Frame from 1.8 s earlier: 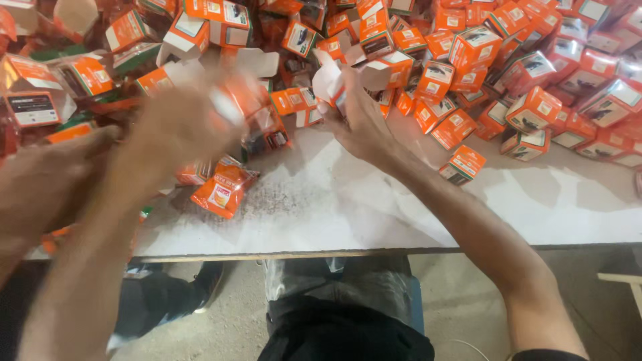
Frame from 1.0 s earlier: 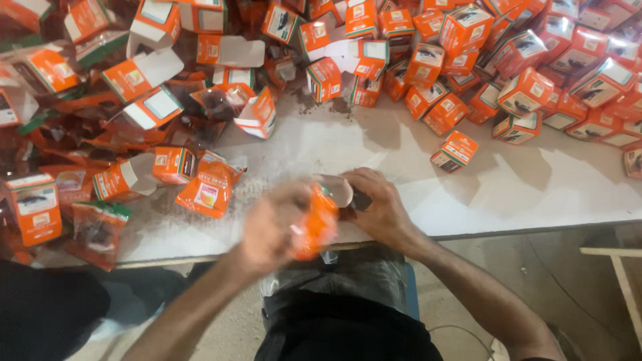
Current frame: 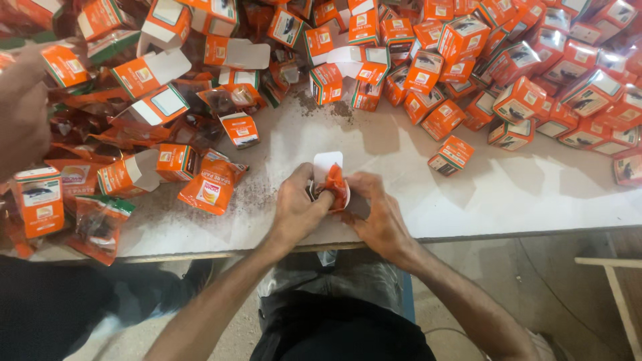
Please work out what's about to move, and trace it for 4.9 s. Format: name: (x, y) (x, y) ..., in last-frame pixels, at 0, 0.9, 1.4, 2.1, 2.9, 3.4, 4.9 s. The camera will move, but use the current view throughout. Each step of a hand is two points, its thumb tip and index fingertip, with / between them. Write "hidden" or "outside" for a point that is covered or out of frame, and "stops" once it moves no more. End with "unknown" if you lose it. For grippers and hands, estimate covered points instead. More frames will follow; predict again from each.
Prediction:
small orange carton: (330, 187) (334, 199) (334, 196) (412, 52) (395, 43) stops
small orange carton: (240, 129) (240, 129) (240, 129) (243, 120) (363, 160) (369, 168) (356, 184)
orange plastic pouch: hidden hidden hidden hidden (313, 71) (351, 173) (354, 189)
left hand: (329, 189)/(321, 180) (330, 197)/(330, 182) (332, 212)/(331, 199) (260, 139)/(246, 106) (310, 96)/(311, 69) (334, 188)/(330, 173) (354, 208)/(347, 171)
right hand: (335, 214)/(350, 175) (332, 214)/(350, 180) (338, 216)/(351, 178) (368, 128)/(430, 79) (375, 164)/(358, 145) (365, 202)/(351, 159) (357, 209)/(363, 171)

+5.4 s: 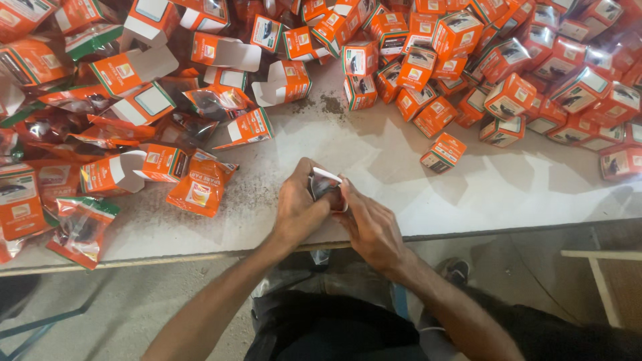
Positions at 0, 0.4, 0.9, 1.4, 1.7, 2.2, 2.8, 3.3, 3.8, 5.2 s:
small orange carton: (328, 190) (325, 186) (328, 191) (336, 200) (338, 198) (336, 205) (324, 200) (458, 99) stops
small orange carton: (249, 127) (249, 127) (249, 127) (249, 127) (249, 127) (249, 127) (249, 127) (317, 171) (321, 188) (319, 186)
orange plastic pouch: (218, 100) (218, 100) (218, 100) (218, 100) (218, 100) (218, 100) (218, 100) (218, 100) (230, 100) (321, 189)
left hand: (336, 192)/(323, 182) (329, 206)/(330, 181) (328, 189)/(323, 192) (324, 224)/(330, 194) (328, 216)/(328, 205) (329, 220)/(330, 214) (315, 231)/(333, 196) (295, 176)/(315, 151) (233, 118)/(228, 98) (321, 183)/(314, 179)
right hand: (337, 216)/(346, 180) (339, 213)/(338, 180) (329, 222)/(339, 184) (331, 216)/(351, 195) (330, 216)/(351, 193) (331, 217)/(344, 172) (337, 217)/(339, 171) (328, 158)/(315, 141) (322, 208)/(328, 173) (328, 214)/(337, 173)

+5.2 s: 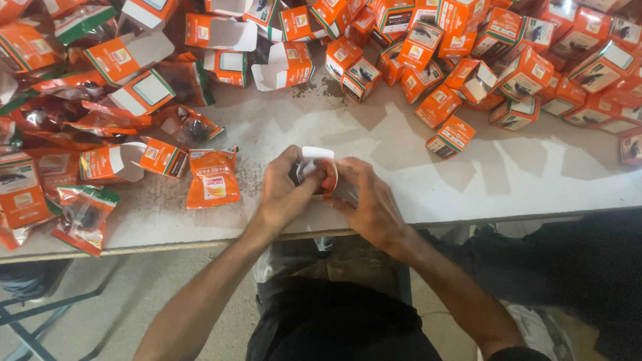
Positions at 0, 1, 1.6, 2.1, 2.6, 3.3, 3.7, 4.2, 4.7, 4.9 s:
small orange carton: (320, 173) (325, 182) (325, 180) (325, 183) (466, 45) (439, 70) stops
small orange carton: (286, 66) (286, 66) (286, 66) (286, 66) (286, 66) (319, 170) (318, 180) stops
orange plastic pouch: (213, 178) (213, 178) (213, 178) (213, 178) (213, 178) (206, 154) (248, 167) (311, 187) stops
left hand: (323, 170)/(315, 166) (320, 192)/(322, 169) (315, 199)/(314, 192) (312, 208)/(319, 198) (246, 119)/(234, 87) (250, 189)/(234, 155) (250, 188)/(262, 167) (309, 197)/(311, 173) (308, 169)/(308, 162) (295, 182)/(308, 169)
right hand: (330, 201)/(338, 160) (332, 201)/(335, 182) (328, 201)/(336, 175) (330, 207)/(333, 162) (330, 132)/(362, 79) (320, 190)/(323, 154) (318, 202)/(325, 166) (326, 199)/(324, 167) (321, 203)/(322, 168) (324, 203)/(319, 170)

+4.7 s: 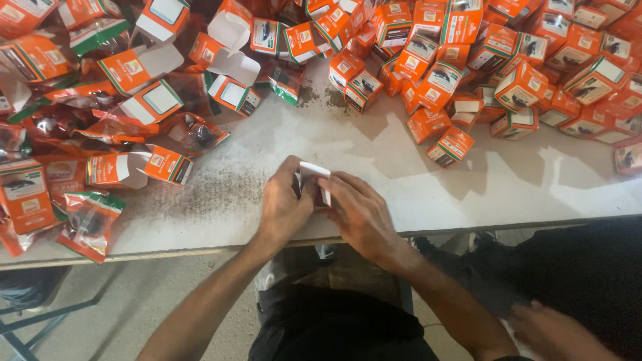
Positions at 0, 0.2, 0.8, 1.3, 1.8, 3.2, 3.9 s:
small orange carton: (316, 187) (318, 190) (320, 196) (324, 193) (374, 132) (448, 54) (448, 54)
small orange carton: (214, 48) (214, 48) (214, 48) (214, 48) (214, 48) (335, 194) (321, 182)
left hand: (312, 179)/(312, 172) (299, 192)/(312, 179) (313, 213)/(321, 189) (319, 205)/(314, 197) (298, 163)/(295, 149) (325, 198)/(332, 185) (320, 181)/(316, 174)
right hand: (325, 213)/(326, 178) (328, 213)/(323, 180) (327, 208)/(341, 178) (324, 209)/(339, 182) (355, 151)/(398, 101) (332, 210)/(329, 177) (330, 208)/(341, 170)

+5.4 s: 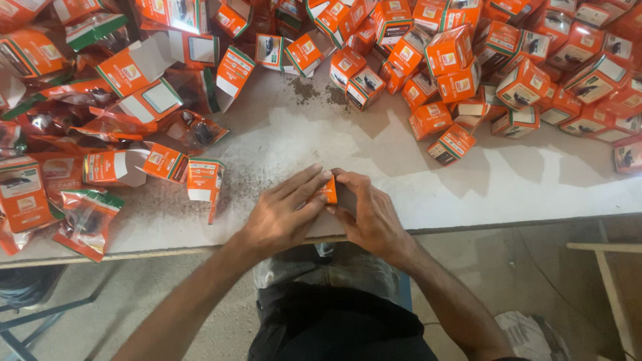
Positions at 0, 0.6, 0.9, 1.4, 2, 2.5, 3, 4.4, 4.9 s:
small orange carton: (327, 189) (415, 53) (378, 66) stops
small orange carton: (205, 180) (192, 175) (272, 186) (310, 179) (312, 169) (311, 175) (305, 174) (318, 188) (315, 189)
orange plastic pouch: (196, 130) (196, 130) (196, 130) (230, 127) (319, 180) (319, 180) (305, 173) hidden hidden
left hand: (316, 210)/(318, 198) (228, 189)/(193, 156) (274, 170)/(284, 160) (235, 144)/(251, 119) (324, 195)/(320, 169) (317, 179)/(310, 162) (309, 180)/(308, 167) (311, 223)/(305, 205) (311, 209)/(311, 196)
right hand: (333, 208)/(344, 176) (357, 127)/(406, 73) (310, 183)/(290, 153) (319, 198)/(326, 163) (330, 199)/(326, 163) (332, 198)/(328, 161) (327, 197)/(316, 166) (331, 205)/(323, 161) (317, 209)/(321, 155)

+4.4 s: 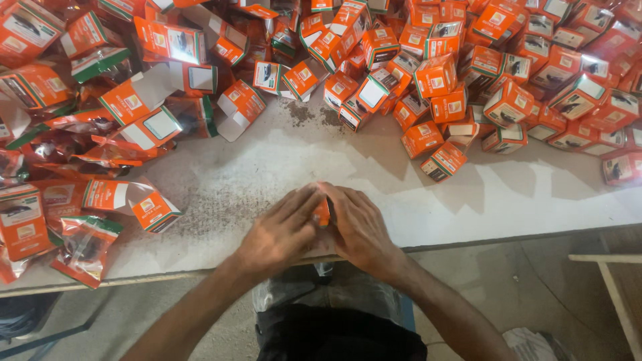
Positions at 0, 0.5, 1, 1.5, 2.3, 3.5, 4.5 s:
small orange carton: (321, 211) (317, 211) (316, 212) (310, 210) (305, 64) stops
small orange carton: (303, 78) (303, 78) (303, 78) (303, 78) (335, 150) (319, 203) (311, 199)
orange plastic pouch: (194, 116) (194, 116) (194, 116) (194, 116) (194, 116) (322, 205) (310, 206)
left hand: (313, 244)/(307, 226) (313, 229)/(313, 216) (315, 227)/(317, 213) (314, 246)/(334, 213) (321, 191)/(311, 150) (323, 223)/(322, 198) (298, 202)/(313, 190)
right hand: (333, 225)/(324, 182) (319, 229)/(322, 176) (321, 228)/(321, 176) (330, 229)/(327, 175) (328, 168)/(328, 142) (334, 220)/(326, 190) (327, 222)/(319, 194)

